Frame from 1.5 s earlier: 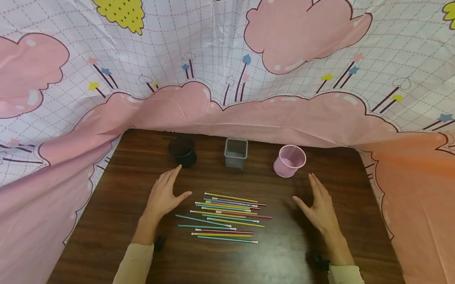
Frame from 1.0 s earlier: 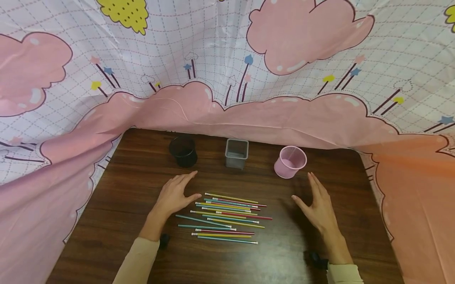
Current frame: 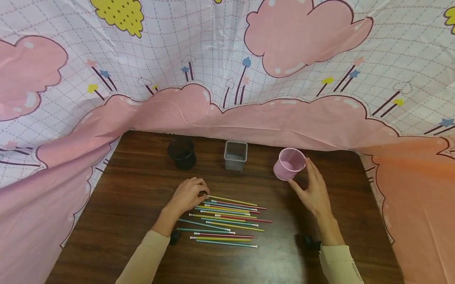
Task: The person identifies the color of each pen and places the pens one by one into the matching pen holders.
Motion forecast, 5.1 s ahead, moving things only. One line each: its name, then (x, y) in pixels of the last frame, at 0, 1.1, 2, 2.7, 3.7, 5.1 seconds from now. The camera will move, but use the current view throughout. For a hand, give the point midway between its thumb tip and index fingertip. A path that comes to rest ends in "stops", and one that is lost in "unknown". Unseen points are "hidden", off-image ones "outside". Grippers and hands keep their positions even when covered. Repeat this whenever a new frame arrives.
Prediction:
yellow pencil: (232, 200) (231, 191) (238, 161) (254, 154) (273, 155) (285, 162)
left hand: (213, 195) (215, 184) (220, 163) (237, 153) (261, 149) (236, 148)
right hand: (299, 170) (293, 159) (295, 159) (294, 159) (294, 159) (295, 171)

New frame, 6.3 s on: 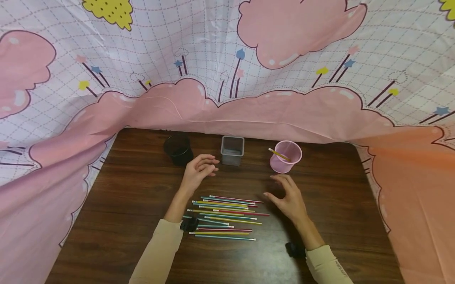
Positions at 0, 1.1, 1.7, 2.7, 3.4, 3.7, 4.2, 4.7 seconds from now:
red pencil: (237, 199) (237, 199) (236, 198) (238, 189) (239, 174) (245, 157) (251, 151) (250, 126)
left hand: (217, 162) (203, 176) (202, 181) (206, 189) (206, 191) (207, 195) stops
right hand: (270, 185) (259, 199) (260, 200) (257, 193) (253, 185) (250, 172) (251, 162) (247, 136)

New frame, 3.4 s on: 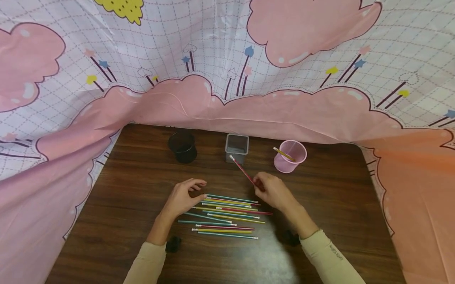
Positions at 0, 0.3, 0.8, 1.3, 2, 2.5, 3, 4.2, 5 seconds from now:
red pencil: (244, 173) (250, 155) (256, 150) (256, 125) (250, 130) (246, 144) (248, 144) (245, 139) (245, 139)
left hand: (210, 189) (211, 192) (211, 194) (210, 194) (208, 195) (209, 194) (213, 192) (224, 193) (225, 195)
right hand: (257, 184) (255, 170) (255, 161) (252, 135) (246, 138) (247, 140) (253, 134) (255, 146) (257, 152)

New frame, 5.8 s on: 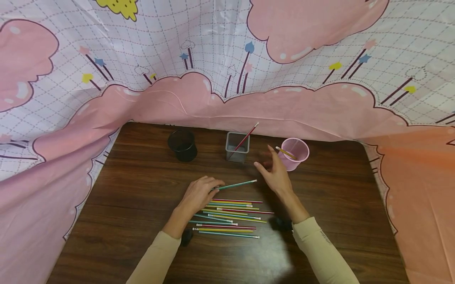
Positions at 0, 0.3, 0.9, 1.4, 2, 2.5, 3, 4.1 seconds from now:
blue pencil: (232, 185) (228, 178) (214, 162) (204, 157) (188, 152) (179, 143) (174, 136) (170, 124)
left hand: (225, 188) (220, 184) (211, 174) (205, 169) (195, 162) (186, 153) (183, 146) (180, 134)
right hand: (264, 154) (264, 157) (261, 164) (260, 171) (260, 179) (259, 182) (259, 189) (259, 194)

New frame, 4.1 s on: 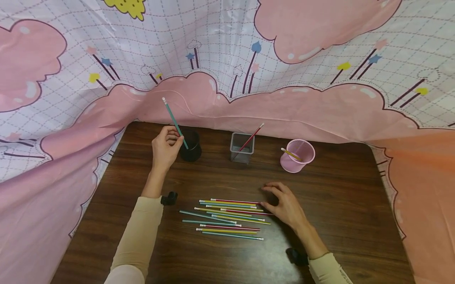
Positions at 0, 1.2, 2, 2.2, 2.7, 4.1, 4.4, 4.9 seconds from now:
blue pencil: (176, 124) (178, 138) stops
red pencil: (238, 201) (238, 201) (238, 201) (238, 201) (238, 201) (239, 201) (238, 197) (248, 179)
left hand: (185, 134) (177, 126) (181, 126) (185, 126) (190, 129) (228, 144) stops

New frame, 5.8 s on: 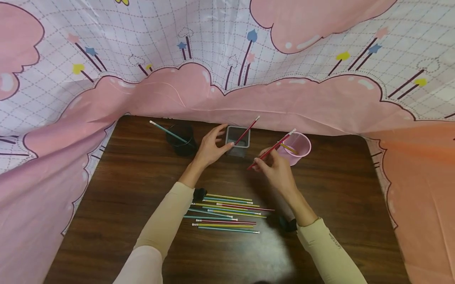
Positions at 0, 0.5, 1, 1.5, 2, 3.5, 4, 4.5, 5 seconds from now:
red pencil: (272, 148) (269, 133) (258, 124) (249, 135) (247, 130) stops
yellow pencil: (225, 197) (225, 197) (225, 197) (225, 197) (225, 197) (225, 197) (224, 194) (230, 195) (251, 170)
left hand: (233, 134) (235, 135) (235, 135) (235, 135) (235, 136) (226, 141) (224, 147) (231, 144) (241, 141)
right hand: (260, 159) (256, 140) (251, 131) (252, 133) (259, 134) (240, 193) (241, 193) (248, 190) (264, 180)

